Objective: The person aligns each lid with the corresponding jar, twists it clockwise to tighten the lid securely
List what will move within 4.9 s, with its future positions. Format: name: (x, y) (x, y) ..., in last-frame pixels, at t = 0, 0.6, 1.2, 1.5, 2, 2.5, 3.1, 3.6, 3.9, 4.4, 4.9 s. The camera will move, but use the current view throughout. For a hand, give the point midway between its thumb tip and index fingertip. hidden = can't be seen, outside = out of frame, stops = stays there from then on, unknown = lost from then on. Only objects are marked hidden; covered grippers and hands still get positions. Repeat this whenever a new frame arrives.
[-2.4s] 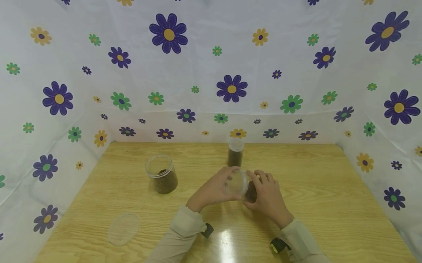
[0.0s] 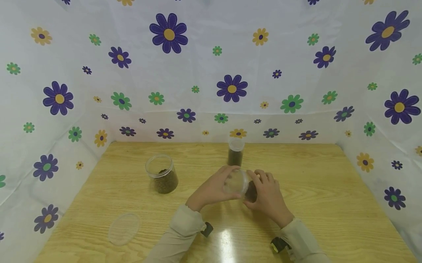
wide clear jar with dark contents: (248, 189) (248, 189) (248, 189) (248, 189) (249, 189) (249, 189) (248, 190) (249, 189) (250, 188) (254, 185) (262, 183)
round translucent plastic lid: (235, 183) (236, 184) (236, 185) (236, 185) (237, 183) (237, 183) (237, 184) (238, 184) (240, 182) (246, 178) (259, 173)
left hand: (232, 178) (233, 180) (232, 181) (231, 182) (235, 178) (234, 177) (234, 178) (234, 179) (235, 177) (233, 174) (243, 172)

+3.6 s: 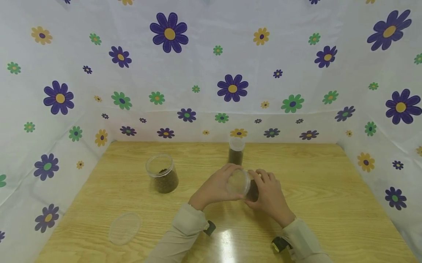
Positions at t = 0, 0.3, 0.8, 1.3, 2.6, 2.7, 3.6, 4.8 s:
wide clear jar with dark contents: (249, 188) (251, 188) (254, 185) (262, 182) (268, 181) (269, 180) (279, 172) (291, 167)
round translucent plastic lid: (239, 183) (240, 182) (246, 178) (259, 173) (270, 171) (272, 171) (284, 163) (295, 158)
left hand: (235, 179) (235, 176) (234, 174) (243, 172) (254, 170) (255, 169) (267, 161) (274, 159)
right hand: (238, 183) (239, 182) (245, 179) (253, 177) (260, 176) (261, 175) (273, 168) (287, 165)

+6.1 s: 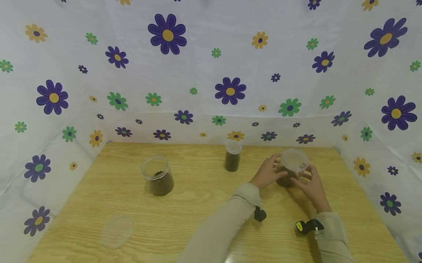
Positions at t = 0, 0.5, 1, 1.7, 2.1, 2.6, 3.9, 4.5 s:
left hand: (273, 161) (265, 162) (253, 161) (234, 173) (216, 175) (203, 175) (152, 187) (136, 193)
right hand: (286, 167) (289, 167) (295, 163) (272, 162) (258, 163) (240, 163) (198, 162) (176, 163)

